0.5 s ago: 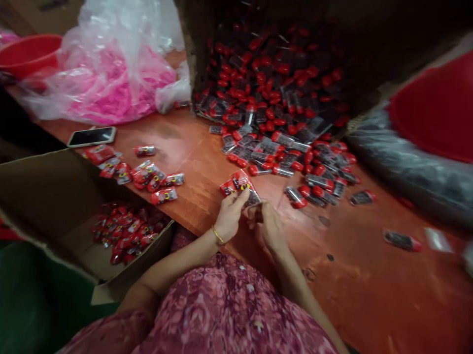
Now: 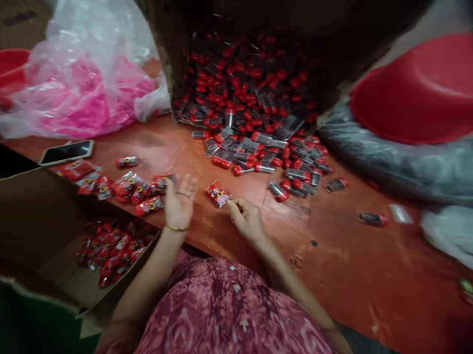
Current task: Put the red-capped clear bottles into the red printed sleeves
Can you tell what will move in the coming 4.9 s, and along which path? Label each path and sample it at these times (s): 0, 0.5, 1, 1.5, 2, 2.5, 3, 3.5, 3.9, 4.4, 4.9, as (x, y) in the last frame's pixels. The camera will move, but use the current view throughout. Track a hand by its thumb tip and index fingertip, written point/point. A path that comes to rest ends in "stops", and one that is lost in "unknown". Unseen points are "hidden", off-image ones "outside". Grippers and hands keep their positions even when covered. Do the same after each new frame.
red-capped clear bottle: (164, 182) (145, 173) stops
red printed sleeve: (163, 182) (145, 173) stops
red-capped clear bottle: (278, 192) (279, 188) (274, 197) (278, 195) (280, 192) (278, 202) (267, 217) (263, 213) (259, 206) (254, 199) (249, 203)
red printed sleeve: (218, 194) (218, 194) (223, 193) (240, 190) (245, 194) (250, 191) (254, 196) (253, 200) (252, 193) (250, 185) (241, 189)
left hand: (172, 178)/(185, 179) (164, 172)/(179, 167) (221, 190)/(222, 189) (237, 195)/(235, 184) (247, 190)/(240, 194) (248, 186)/(244, 192) (253, 191)/(250, 199) (255, 193)/(252, 200) (263, 202)/(257, 200) (258, 195)/(257, 200) (254, 195)/(256, 195)
right hand: (229, 202)/(229, 212) (279, 192)/(281, 185) (270, 201)/(268, 196) (244, 193)/(236, 198) (262, 191)/(262, 192) (274, 209)/(280, 200) (279, 219)/(267, 216) (272, 217)/(263, 210) (270, 211)/(262, 206) (262, 206)/(259, 203) (259, 207)/(256, 207)

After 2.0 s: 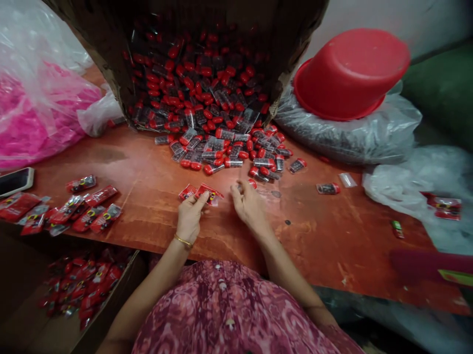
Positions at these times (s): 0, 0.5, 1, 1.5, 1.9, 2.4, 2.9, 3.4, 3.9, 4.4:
red-capped clear bottle: (247, 185) (249, 194) (238, 212) (234, 209) (229, 203) (222, 198) (219, 203) (216, 198) (211, 197) (209, 196)
red printed sleeve: (209, 196) (215, 191) (219, 196) (221, 199) (219, 193) (215, 186) (208, 191) (205, 186) (201, 187) (200, 185)
left hand: (214, 191)/(210, 196) (215, 186)/(214, 193) (220, 190)/(220, 198) (222, 191)/(222, 198) (232, 199)/(227, 197) (225, 194)/(227, 197) (221, 194)/(225, 193) (211, 190)/(222, 195) (213, 192)/(221, 195) (209, 191)/(214, 194)
right hand: (231, 187)/(233, 188) (247, 202)/(251, 192) (249, 211)/(239, 210) (243, 211)/(235, 206) (241, 205)/(233, 202) (233, 202)/(230, 199) (230, 205)/(227, 204) (228, 203)/(226, 199) (223, 203)/(221, 198) (220, 203)/(222, 197)

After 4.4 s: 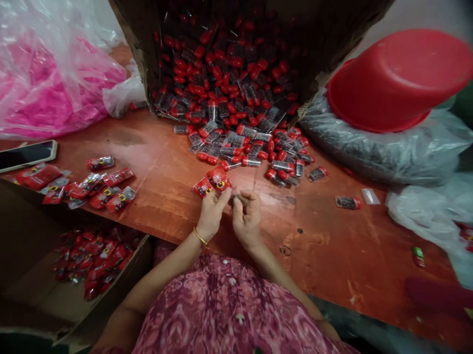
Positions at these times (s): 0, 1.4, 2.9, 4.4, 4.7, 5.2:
red-capped clear bottle: (228, 193) (237, 199) (274, 201) (271, 199) stops
red printed sleeve: (220, 180) (230, 186) (273, 201) stops
left hand: (230, 188)/(231, 192) (244, 191)/(247, 195) (267, 205)/(268, 200) (263, 205)/(265, 201) (261, 205)/(265, 202) (271, 201)/(273, 200)
right hand: (236, 202)/(239, 195) (247, 206)/(243, 201) (271, 206)/(265, 201) (264, 207)/(263, 201) (264, 205)/(264, 206) (258, 211)/(256, 205)

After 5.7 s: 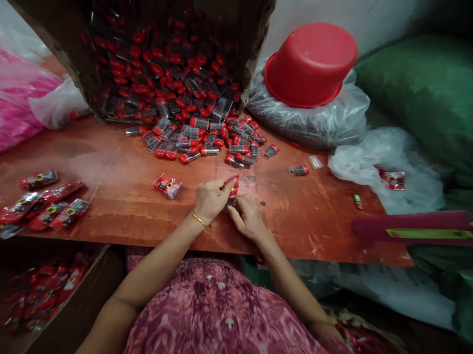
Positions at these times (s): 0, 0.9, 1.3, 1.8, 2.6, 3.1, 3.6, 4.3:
red-capped clear bottle: (232, 197) (236, 203) (238, 189) (239, 187) (238, 199) (247, 196) (239, 199) (236, 201)
red printed sleeve: (232, 186) (221, 175) (210, 187) (222, 198) (207, 192) (207, 188) (209, 189) (211, 192)
left hand: (235, 180)/(231, 192) (227, 167)/(225, 177) (222, 194)/(216, 182) (223, 203)/(220, 200) (208, 187)/(208, 195) (206, 185)/(208, 195) (207, 184)/(211, 195) (210, 187)/(212, 197)
right hand: (229, 206)/(231, 212) (237, 210)/(236, 217) (237, 189)/(242, 184) (229, 197)/(223, 199) (239, 200)/(240, 184) (243, 197)/(246, 191) (234, 200)/(237, 194) (229, 203)/(233, 197)

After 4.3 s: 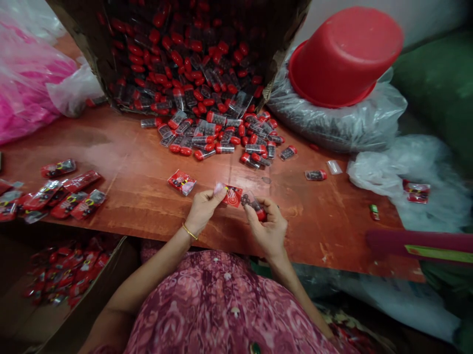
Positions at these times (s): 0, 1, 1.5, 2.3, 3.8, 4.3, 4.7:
red-capped clear bottle: (253, 206) (243, 207) (227, 194) (119, 201) hidden hidden hidden
red printed sleeve: (229, 195) (224, 194) (224, 192) (121, 200) hidden hidden hidden
left hand: (229, 190)/(229, 199) (234, 196)/(232, 197) (232, 197)/(231, 196) (118, 194)/(130, 195) (57, 206)/(51, 202) (184, 184)/(183, 180) (181, 180)/(183, 177)
right hand: (247, 207)/(250, 201) (237, 209)/(235, 204) (234, 205)/(236, 199) (223, 203)/(219, 200) (218, 206)/(214, 206) (218, 198)/(214, 200) (201, 143)/(204, 136)

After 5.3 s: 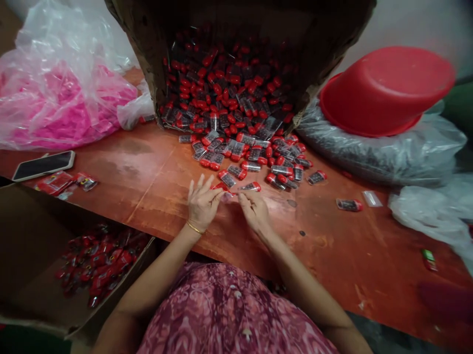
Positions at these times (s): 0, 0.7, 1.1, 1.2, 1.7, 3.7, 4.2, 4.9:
red-capped clear bottle: (251, 187) (251, 187) (251, 187) (250, 187) (260, 201) (223, 202) (163, 209) hidden
red printed sleeve: (225, 194) (226, 197) (227, 200) (226, 198) (229, 198) (215, 197) (163, 206) hidden
left hand: (222, 193)/(223, 191) (228, 202)/(227, 210) (229, 198)/(227, 200) (227, 195)/(225, 199) (229, 191)/(227, 197) (224, 193)/(227, 202) (167, 199)/(176, 205) (217, 197)/(214, 189)
right hand: (239, 194)/(235, 195) (230, 200)/(228, 207) (237, 193)/(235, 199) (239, 188)/(242, 189) (258, 205)/(266, 199) unknown

